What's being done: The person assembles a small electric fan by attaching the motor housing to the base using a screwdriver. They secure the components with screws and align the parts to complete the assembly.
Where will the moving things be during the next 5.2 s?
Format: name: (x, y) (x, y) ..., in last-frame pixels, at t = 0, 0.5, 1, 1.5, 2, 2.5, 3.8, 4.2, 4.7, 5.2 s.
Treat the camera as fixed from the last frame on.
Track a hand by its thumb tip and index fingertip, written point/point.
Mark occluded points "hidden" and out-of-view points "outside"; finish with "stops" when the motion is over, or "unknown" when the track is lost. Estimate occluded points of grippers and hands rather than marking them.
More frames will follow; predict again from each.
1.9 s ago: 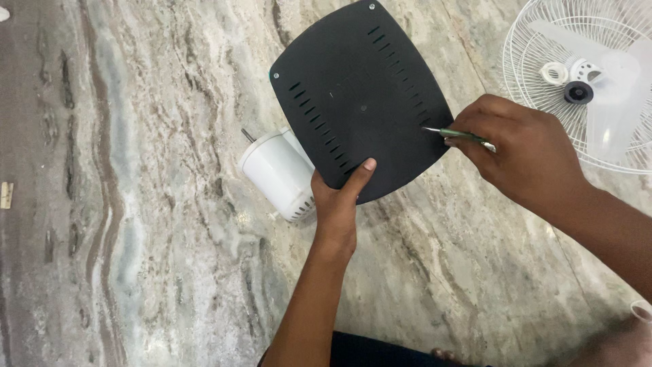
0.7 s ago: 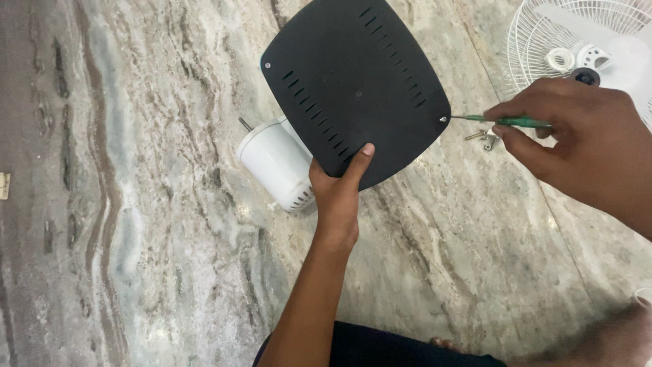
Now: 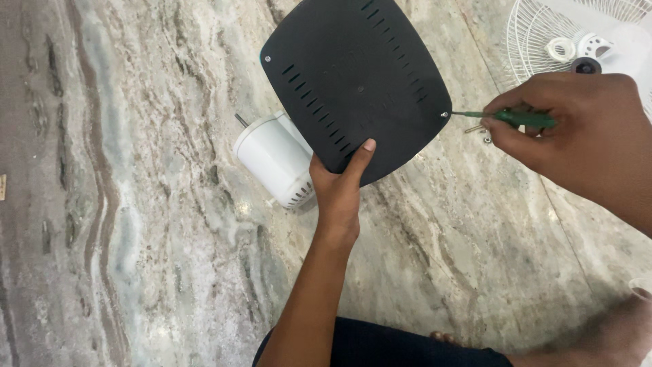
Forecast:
green screwdriver: (506, 117) (498, 122) (495, 124) (492, 121) (465, 121) (464, 121) (465, 121) (454, 119) (456, 116) (463, 118)
right hand: (491, 130)/(496, 116) (484, 135)/(492, 122) (482, 134)/(492, 123) (477, 134)/(490, 123) (483, 137)/(491, 122) (482, 131)/(490, 113) (480, 138)/(490, 112) (467, 133)/(494, 116) (473, 127)/(493, 115) (479, 127)/(487, 113)

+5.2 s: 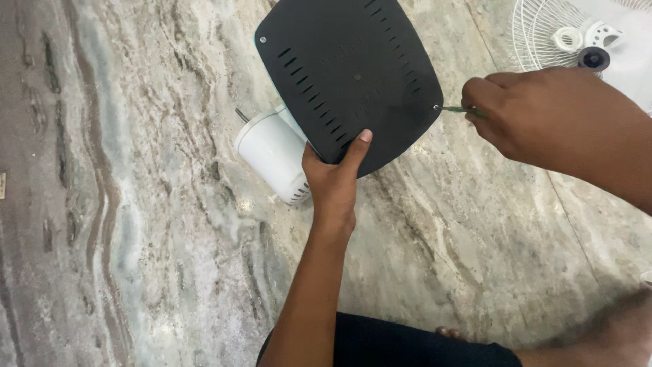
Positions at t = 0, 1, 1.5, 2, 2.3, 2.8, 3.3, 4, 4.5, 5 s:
green screwdriver: (465, 110) (448, 112) (451, 112) (453, 110) (447, 114) (455, 111) (447, 114) (448, 123) (449, 123) (446, 130)
right hand: (481, 119)/(489, 105) (471, 130)/(514, 119) (467, 121)/(488, 111) (467, 119)/(475, 104) (460, 127)/(485, 113) (473, 118)/(481, 107) (467, 125)/(503, 129) (476, 132)/(483, 124) (473, 128)/(470, 114) (468, 139)/(485, 133)

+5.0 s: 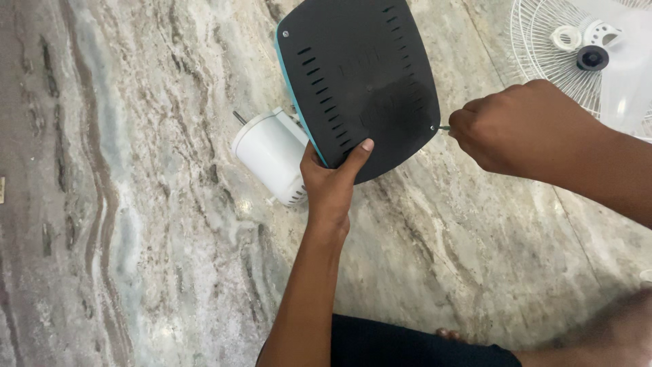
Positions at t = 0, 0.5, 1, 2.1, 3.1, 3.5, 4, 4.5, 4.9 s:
teal fan base with black underside: (359, 82) (365, 86) (364, 83) (325, 84) (329, 82) (329, 81) (331, 81) (335, 81) (341, 81)
green screwdriver: (445, 128) (446, 136) (483, 131) (440, 151) (435, 151) (437, 147) (438, 147) (432, 146) (421, 147)
left hand: (370, 144)/(348, 124) (373, 148)/(350, 127) (363, 141)/(346, 125) (352, 141)/(338, 129) (356, 138)/(333, 127) (356, 137)/(331, 128) (359, 136)/(330, 128) (361, 136)/(332, 123) (365, 136)/(331, 127)
right hand: (468, 137)/(485, 132) (448, 140)/(465, 148) (479, 148)/(475, 126) (446, 170)/(441, 146) (439, 173)/(444, 147) (447, 168)/(453, 148) (443, 167)/(456, 149) (444, 169)/(456, 148) (472, 160)/(456, 145)

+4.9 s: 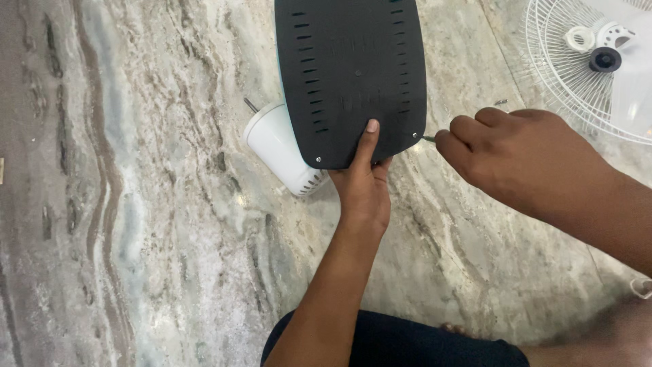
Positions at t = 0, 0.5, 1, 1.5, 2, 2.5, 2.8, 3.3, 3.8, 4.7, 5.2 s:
teal fan base with black underside: (351, 69) (356, 70) (368, 70) (363, 68) (363, 73) (357, 67) (352, 61) (353, 61) (353, 61) (341, 56) (343, 54)
green screwdriver: (430, 139) (430, 144) (455, 146) (426, 144) (448, 151) (441, 145) (415, 141) (417, 143) (446, 141) (440, 139) (417, 136)
left hand: (374, 126)/(339, 117) (379, 127)/(345, 110) (382, 130)/(348, 112) (378, 126)/(353, 110) (376, 126)/(351, 111) (372, 125)/(347, 111) (367, 122)/(343, 107) (366, 121)/(342, 108) (365, 121)/(342, 110) (357, 118)/(333, 107) (361, 116)/(332, 106)
right hand: (481, 153)/(465, 138) (474, 154)/(455, 143) (450, 154)/(468, 170) (466, 154)/(447, 142) (439, 156)/(446, 156) (440, 160)/(434, 141) (462, 157)/(428, 139) (431, 154)/(426, 143) (425, 139)/(427, 143) (440, 160)/(434, 139) (468, 152)/(428, 127)

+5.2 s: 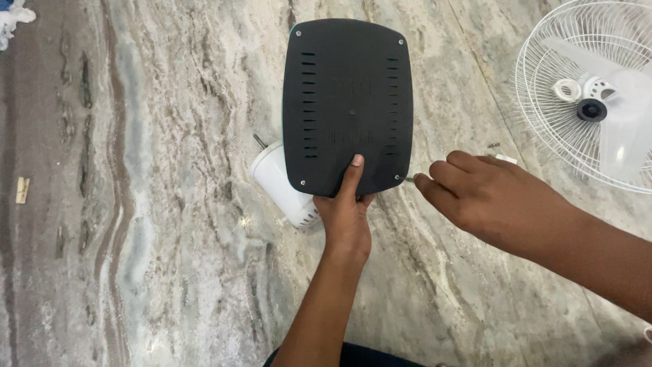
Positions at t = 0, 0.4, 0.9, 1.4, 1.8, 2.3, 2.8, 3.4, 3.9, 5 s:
teal fan base with black underside: (347, 108) (351, 110) (352, 109) (334, 106) (355, 113) (347, 113) (357, 111) (388, 119) (419, 139) (434, 143)
green screwdriver: (410, 179) (409, 181) (406, 182) (429, 180) (441, 160) (466, 151) (516, 127) (536, 139) (527, 154) (485, 135)
white fan motor housing: (280, 186) (280, 186) (280, 186) (280, 186) (280, 186) (280, 186) (280, 186) (280, 186) (280, 186) (292, 179)
left hand: (360, 160)/(337, 150) (360, 161)/(342, 149) (359, 158)/(342, 152) (345, 158)/(327, 151) (366, 163)/(342, 156) (356, 161)/(336, 151) (363, 160)/(341, 156) (386, 164)/(352, 141) (399, 186)/(408, 156) (305, 168)/(239, 183)
right hand: (454, 195)/(419, 172) (444, 195)/(417, 178) (418, 195)/(413, 183) (417, 185)/(421, 183) (442, 168)/(432, 160) (469, 156)/(460, 154) (532, 132)/(520, 137) (552, 145)/(541, 149) (531, 145)/(519, 159) (467, 147)/(480, 141)

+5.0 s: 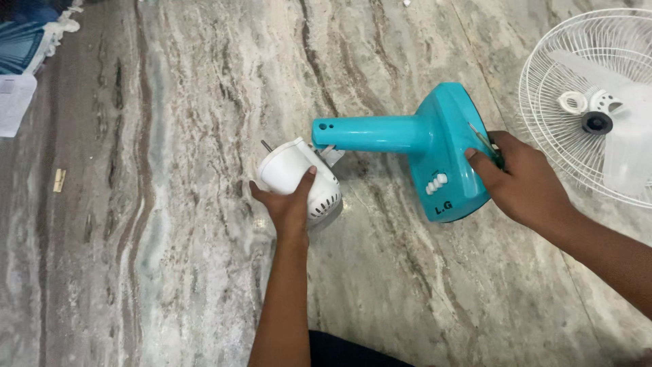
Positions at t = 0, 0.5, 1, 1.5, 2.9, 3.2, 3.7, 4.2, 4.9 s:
teal fan base with black underside: (438, 151) (454, 146) (451, 153) (440, 162) (412, 136) stops
green screwdriver: (488, 145) (511, 136) (510, 140) (500, 171) (444, 170) (451, 166) (446, 168) (449, 145) (440, 157)
white fan motor housing: (301, 180) (297, 183) (281, 160) (293, 164) (348, 171) (351, 167) (350, 170) (371, 179) (408, 198)
left hand: (314, 172)/(251, 184) (295, 176)/(262, 173) (250, 167)/(270, 142) (288, 168)/(264, 144) (373, 201)/(300, 123) (377, 204)/(305, 129) (378, 202)/(311, 140) (365, 190)/(349, 155) (398, 178)/(373, 161)
right hand: (470, 155)/(484, 150) (500, 144)/(496, 142) (503, 144)/(493, 152) (485, 175)/(491, 172) (420, 180)/(420, 179) (427, 178)/(424, 173) (422, 176)/(424, 187) (420, 156)/(423, 161) (422, 163)/(442, 167)

